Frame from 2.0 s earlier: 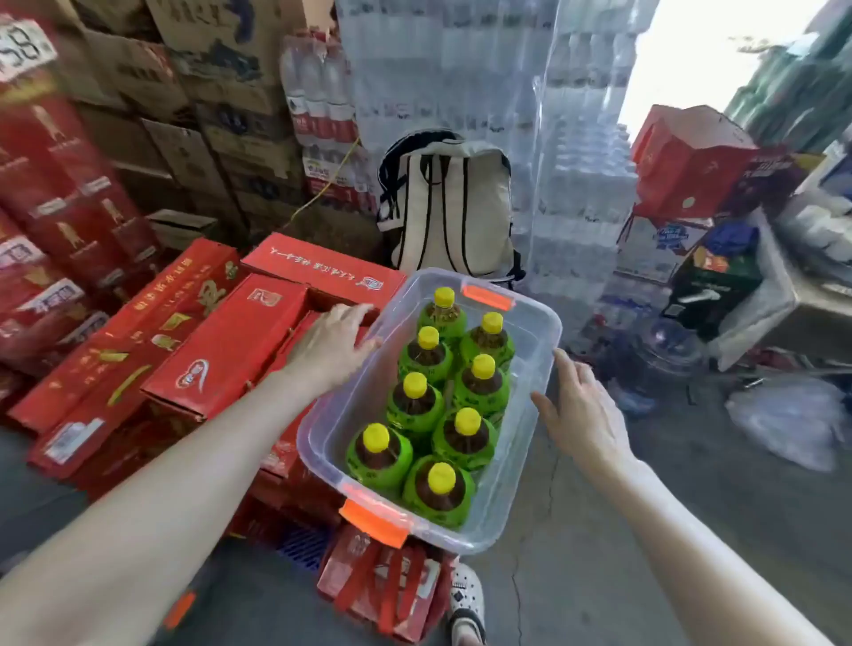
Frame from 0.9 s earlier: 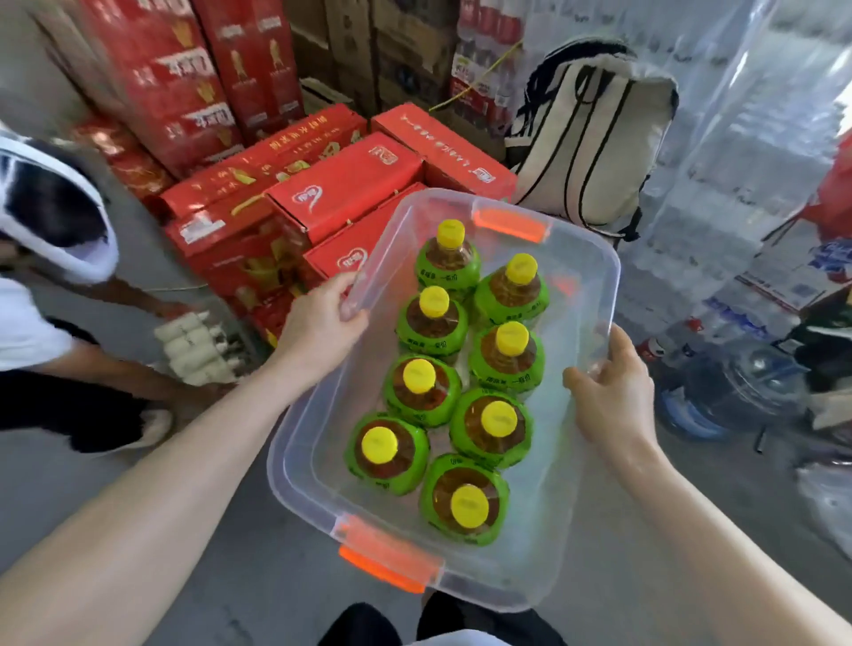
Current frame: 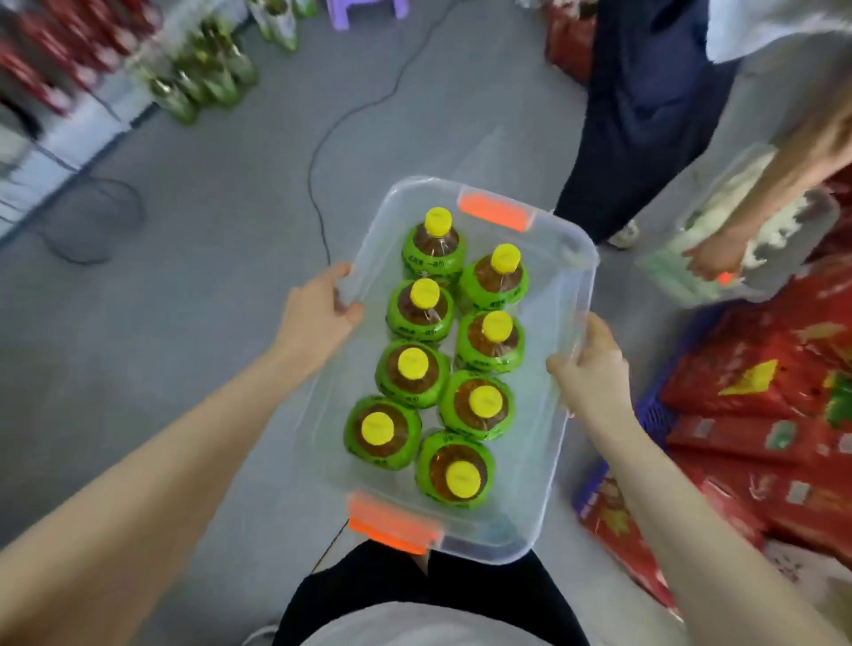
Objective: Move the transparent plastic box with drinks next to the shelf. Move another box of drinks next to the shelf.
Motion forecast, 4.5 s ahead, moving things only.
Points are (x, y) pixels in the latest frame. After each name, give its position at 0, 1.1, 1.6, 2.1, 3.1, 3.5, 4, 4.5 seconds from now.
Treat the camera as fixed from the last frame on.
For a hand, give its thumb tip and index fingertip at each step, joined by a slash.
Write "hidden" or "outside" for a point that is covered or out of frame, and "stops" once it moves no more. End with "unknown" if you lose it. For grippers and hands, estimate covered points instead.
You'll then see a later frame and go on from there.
clear plastic box of yellow-capped bottles: (449, 370) outside outside outside outside outside outside outside
left hand: (355, 304)/(353, 270) outside outside outside outside outside outside outside
right hand: (556, 362)/(564, 322) outside outside outside outside outside outside outside

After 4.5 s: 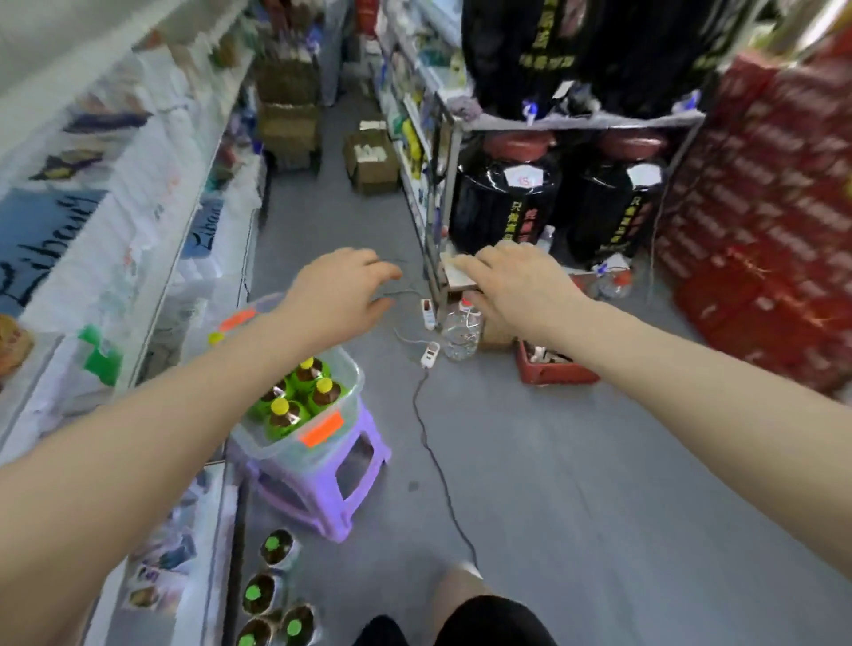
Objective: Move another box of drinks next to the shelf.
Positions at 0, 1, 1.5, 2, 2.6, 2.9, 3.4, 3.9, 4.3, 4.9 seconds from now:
left hand: (393, 298)/(399, 271) outside outside outside outside outside outside outside outside outside
right hand: (472, 297)/(472, 268) outside unknown

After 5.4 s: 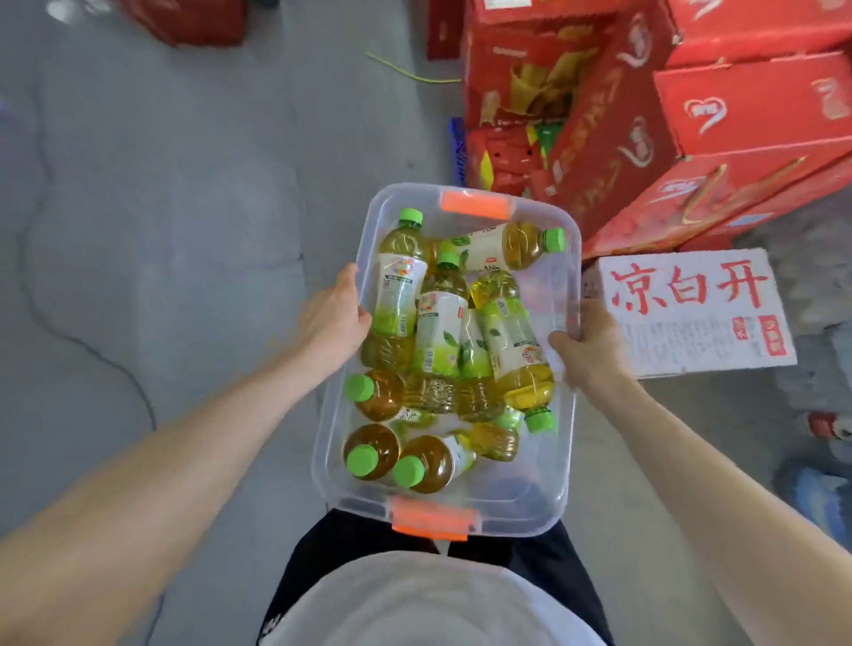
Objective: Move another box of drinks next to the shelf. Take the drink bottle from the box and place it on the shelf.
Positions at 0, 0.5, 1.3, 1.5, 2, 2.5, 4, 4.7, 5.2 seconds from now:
clear plastic box of green-capped tea bottles: (450, 360) (202, 325) outside outside outside outside outside outside outside
green tea bottle with green cap: (513, 344) (513, 344) (513, 344) (513, 344) (513, 344) (513, 344) (513, 344) (513, 344) outside
left hand: (362, 306)/(355, 262) (56, 367)/(29, 350) outside outside outside outside outside outside outside
right hand: (551, 336)/(563, 314) (231, 242)/(231, 214) outside outside outside outside outside outside outside

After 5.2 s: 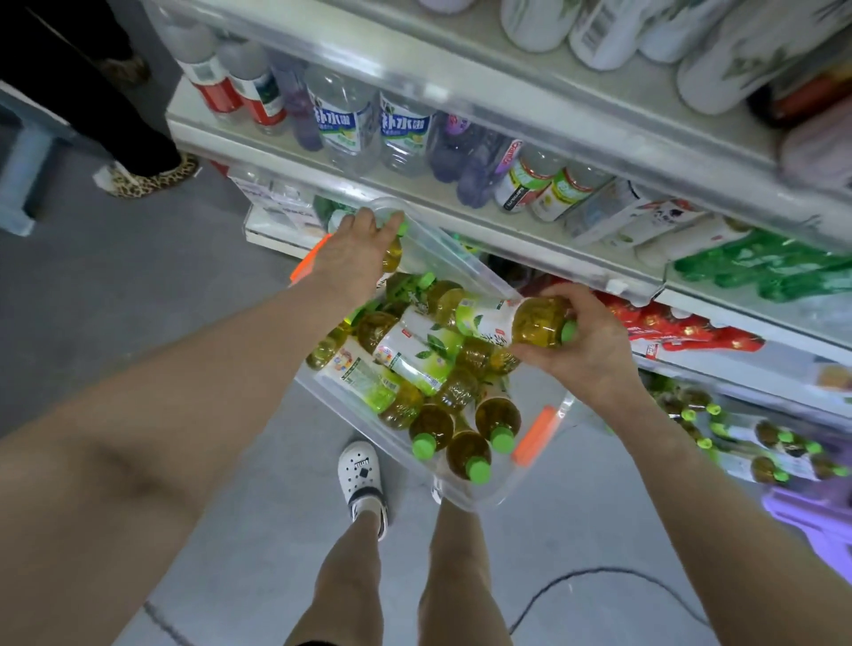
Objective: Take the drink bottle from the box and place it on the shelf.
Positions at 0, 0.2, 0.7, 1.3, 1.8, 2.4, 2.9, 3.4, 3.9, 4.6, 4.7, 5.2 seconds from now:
green tea bottle with green cap: (503, 318) (516, 297) (469, 274) (523, 278) outside hidden hidden hidden hidden hidden hidden hidden
green tea bottle with green cap: (390, 253) (395, 252) (371, 276) (281, 250) hidden hidden hidden hidden hidden hidden hidden hidden
left hand: (367, 272)/(395, 208) (380, 265)/(397, 218) (387, 309)/(382, 255) (356, 280)/(308, 212) (496, 240)/(419, 116) unknown
right hand: (512, 349)/(540, 298) (510, 311)/(549, 270) (442, 291)/(493, 247) (489, 286)/(532, 259) (785, 295)/(843, 265) unknown

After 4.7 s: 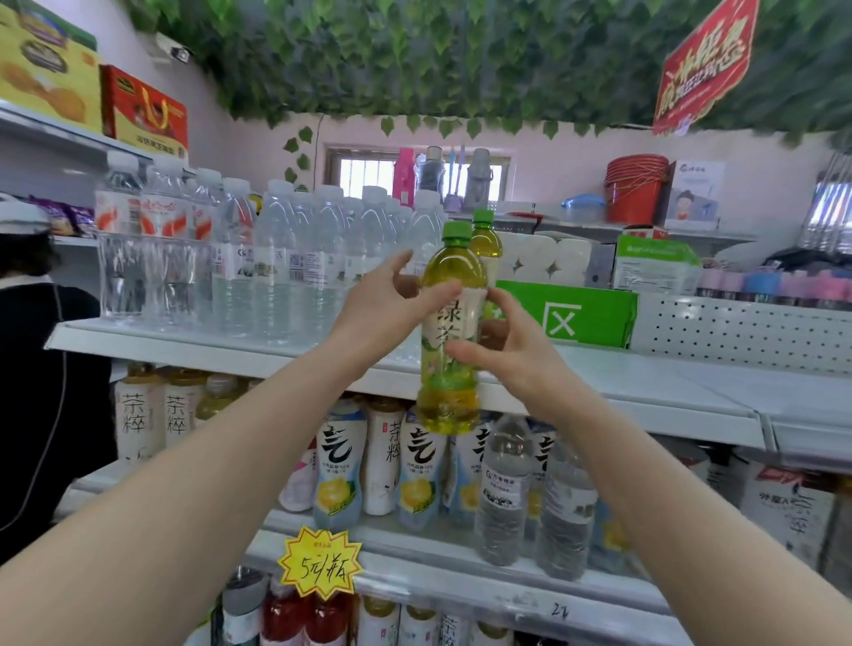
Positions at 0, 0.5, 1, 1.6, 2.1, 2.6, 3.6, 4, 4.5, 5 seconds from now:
green tea bottle with green cap: (451, 330) (485, 290) (477, 290) (477, 288) (482, 281) stops
left hand: (459, 283)/(417, 250) (448, 366)/(445, 326) (477, 383)/(474, 333) (484, 378)/(474, 330) (384, 473)/(389, 429) outside outside outside outside outside
right hand: (449, 349)/(468, 294) (475, 304)/(505, 263) (459, 253)/(494, 191) (472, 260)/(492, 198) (486, 426)/(487, 370) outside outside outside outside outside

